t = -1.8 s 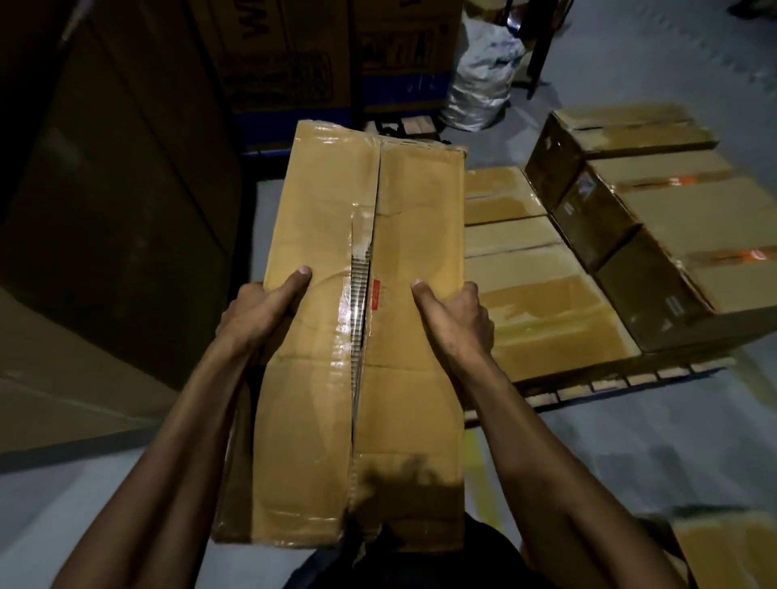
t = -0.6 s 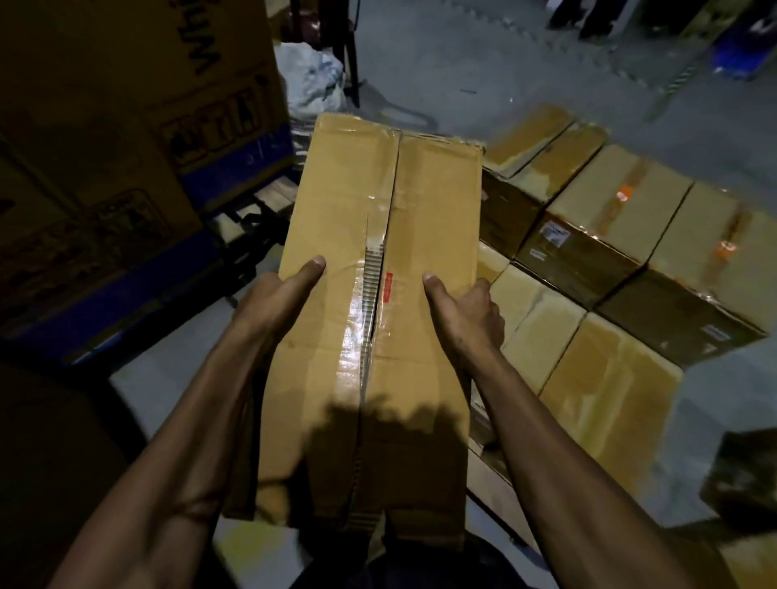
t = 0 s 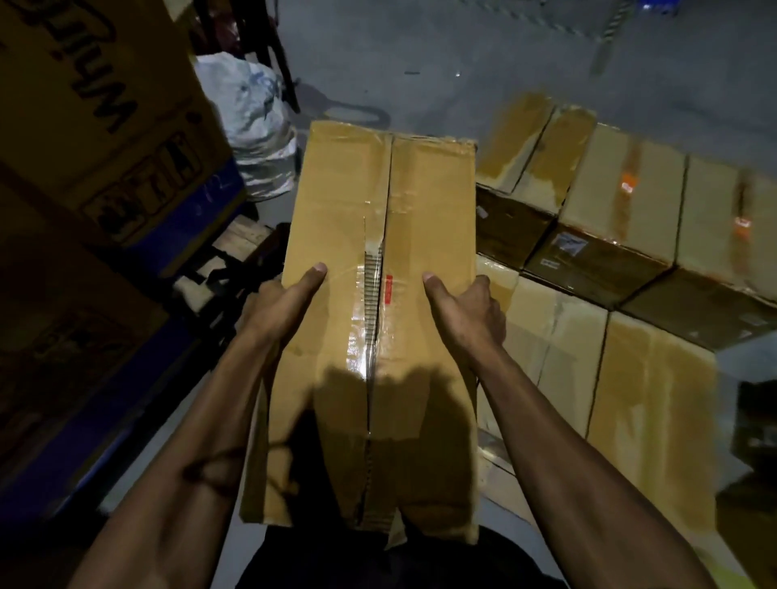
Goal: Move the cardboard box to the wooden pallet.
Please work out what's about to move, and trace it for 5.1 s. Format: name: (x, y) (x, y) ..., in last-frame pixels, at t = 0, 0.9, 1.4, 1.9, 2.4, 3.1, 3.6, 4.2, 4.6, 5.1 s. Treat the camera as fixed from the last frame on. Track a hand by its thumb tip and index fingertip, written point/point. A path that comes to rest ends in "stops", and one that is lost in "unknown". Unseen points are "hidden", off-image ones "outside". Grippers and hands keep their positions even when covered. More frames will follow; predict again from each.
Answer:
cardboard box with torn seam and red label: (374, 328) (432, 349) (436, 344) (440, 342) (445, 338) (464, 302) (462, 300) (463, 299) (469, 291) (474, 284)
left hand: (320, 256)/(308, 283) (395, 249)/(386, 262) (448, 239)/(425, 265) (452, 249)/(436, 264) (455, 246)/(432, 267) (430, 306)/(421, 302) (429, 304)/(418, 303) (429, 310)/(410, 291) (405, 366)/(399, 317) (387, 354)/(404, 315)
right hand: (432, 270)/(466, 281) (472, 283)/(502, 312) (507, 277)/(531, 300) (506, 278)/(526, 300) (507, 278)/(529, 298) (488, 329)/(510, 343) (486, 327)/(508, 342) (477, 340)/(514, 335) (449, 381)/(491, 362) (467, 404)/(487, 364)

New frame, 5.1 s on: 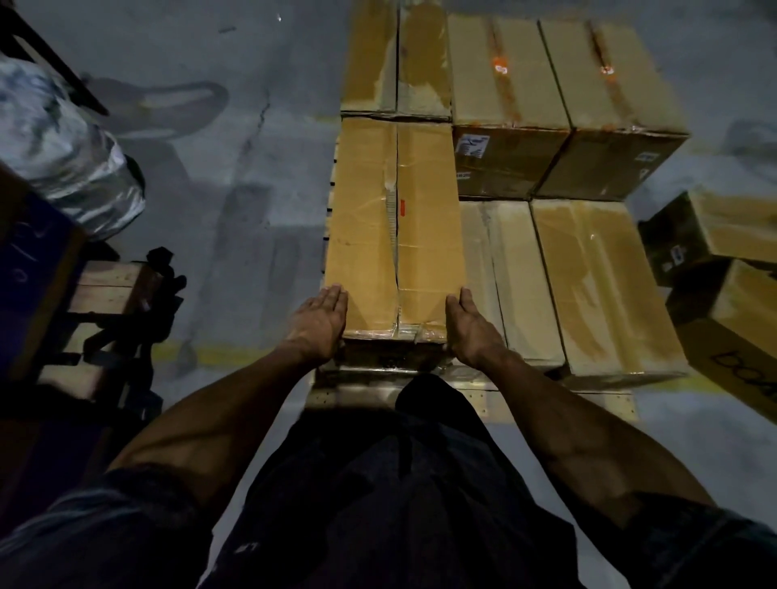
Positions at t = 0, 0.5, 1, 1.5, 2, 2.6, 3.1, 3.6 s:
cardboard box with torn seam and red label: (396, 228) (395, 233) (378, 237) stops
left hand: (343, 338)/(342, 286) (360, 333)/(343, 310) (415, 368)/(406, 358) (577, 439)/(554, 422) outside outside outside outside
right hand: (450, 349)/(451, 298) (443, 351)/(451, 331) (513, 403)/(530, 388) (699, 519)/(702, 521) outside outside outside outside

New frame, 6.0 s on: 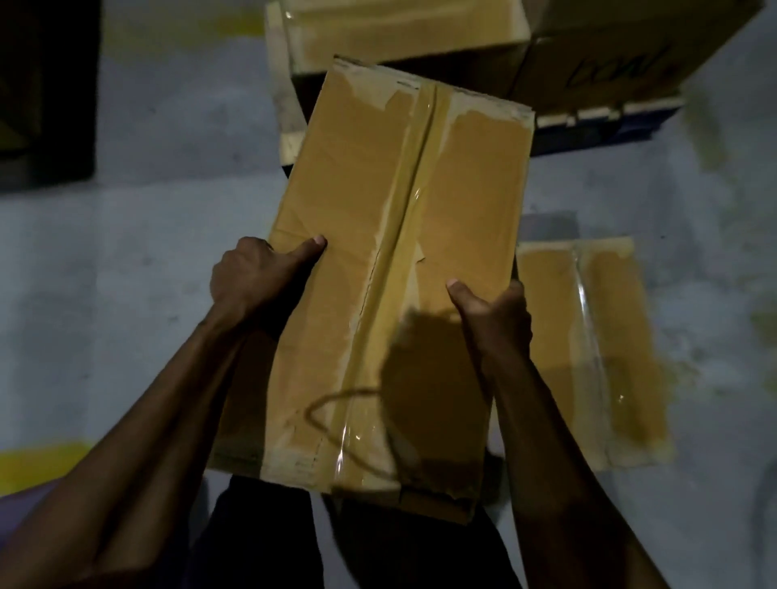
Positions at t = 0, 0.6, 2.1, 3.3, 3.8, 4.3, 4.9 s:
cardboard box with yellowish tape: (388, 285) (67, 20) outside outside outside outside outside
left hand: (324, 231)/(279, 276) outside outside outside outside outside outside
right hand: (451, 275)/(486, 280) outside outside outside outside outside outside

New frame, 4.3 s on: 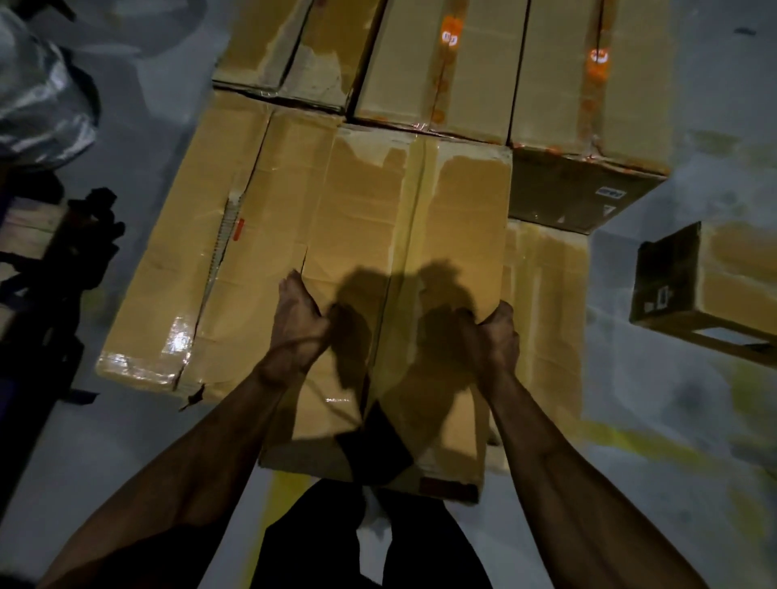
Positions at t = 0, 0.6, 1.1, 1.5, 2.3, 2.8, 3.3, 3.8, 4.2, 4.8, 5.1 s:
cardboard box with yellowish tape: (395, 304) (394, 282) (398, 280) (394, 283) (395, 281) (396, 283) (397, 280) (393, 290) stops
left hand: (347, 306)/(303, 279) (351, 289)/(308, 252) (327, 361)/(294, 310) (301, 420)/(277, 364) (268, 420)/(281, 363) (267, 417)/(281, 362) (274, 416)/(279, 363) (310, 433)/(298, 429) (364, 515)/(354, 489) (681, 583)/(649, 526) outside
right hand: (463, 305)/(490, 303) (447, 294)/(478, 290) (431, 364)/(470, 332) (390, 437)/(446, 384) (401, 439)/(443, 381) (400, 438)/(443, 379) (404, 437)/(441, 379) (429, 479)/(452, 463) outside/(526, 586) outside outside

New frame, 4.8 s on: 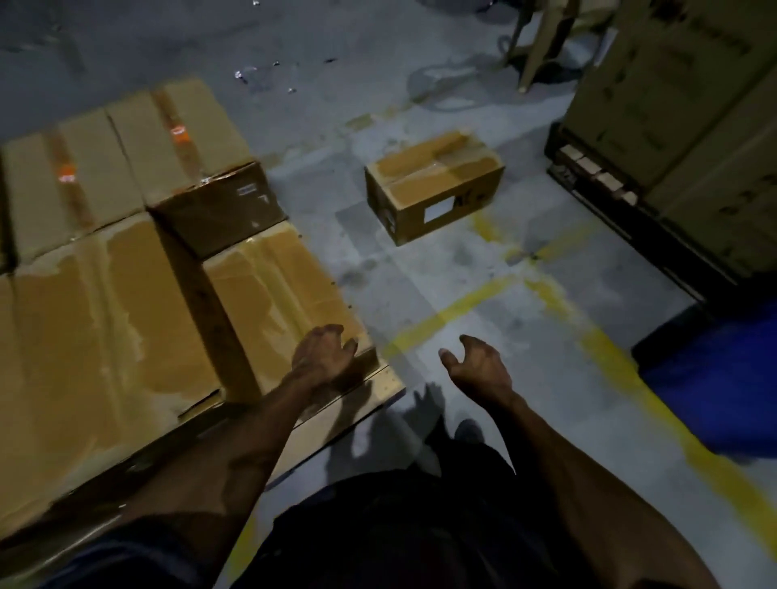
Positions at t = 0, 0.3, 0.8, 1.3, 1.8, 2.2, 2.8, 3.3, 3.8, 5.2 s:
cardboard box with clear tape and white label: (433, 185) (433, 185) (433, 185) (433, 185) (433, 185) (433, 185) (433, 185) (433, 185) (431, 187) (461, 90)
left hand: (354, 337)/(340, 329) (447, 258)/(424, 253) (481, 173)/(459, 181) (485, 106)/(472, 122) (511, 71)/(494, 91) (469, 79)/(459, 101) (448, 84)/(449, 111) (448, 141)/(455, 160) (444, 184)/(449, 189) (488, 67)/(506, 95)
right hand: (443, 348)/(466, 336) (530, 257)/(544, 248) (558, 146)/(565, 143) (549, 65)/(549, 65) (539, 31)/(523, 34) (489, 32)/(473, 36) (436, 46)/(419, 53) (414, 103)/(403, 110) (417, 161)/(411, 167) (440, 48)/(428, 58)

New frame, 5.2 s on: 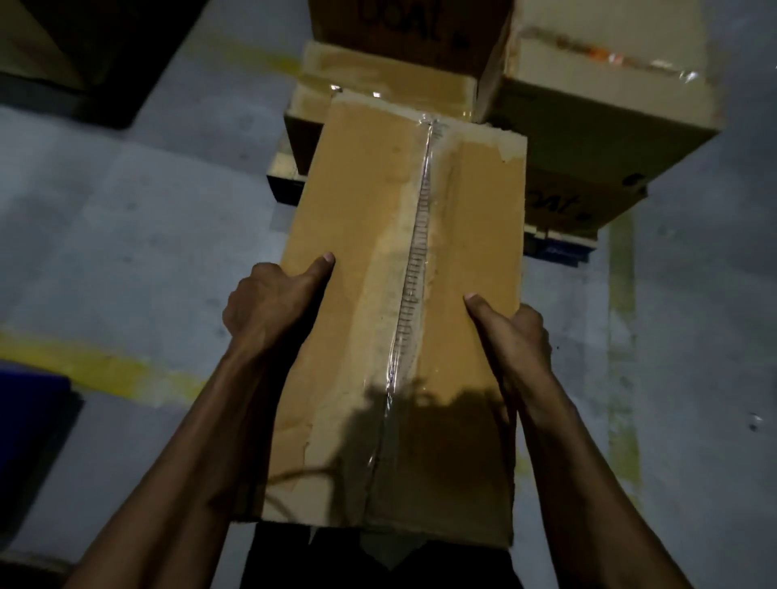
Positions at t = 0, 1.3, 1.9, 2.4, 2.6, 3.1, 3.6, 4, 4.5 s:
cardboard box with clear tape and white label: (401, 316) outside outside outside outside outside outside outside (382, 21)
left hand: (329, 245)/(288, 283) outside outside outside outside outside outside outside outside
right hand: (471, 289)/(492, 306) outside outside outside outside outside outside/(338, 6) (366, 7)/(359, 52) (390, 42)/(377, 77)

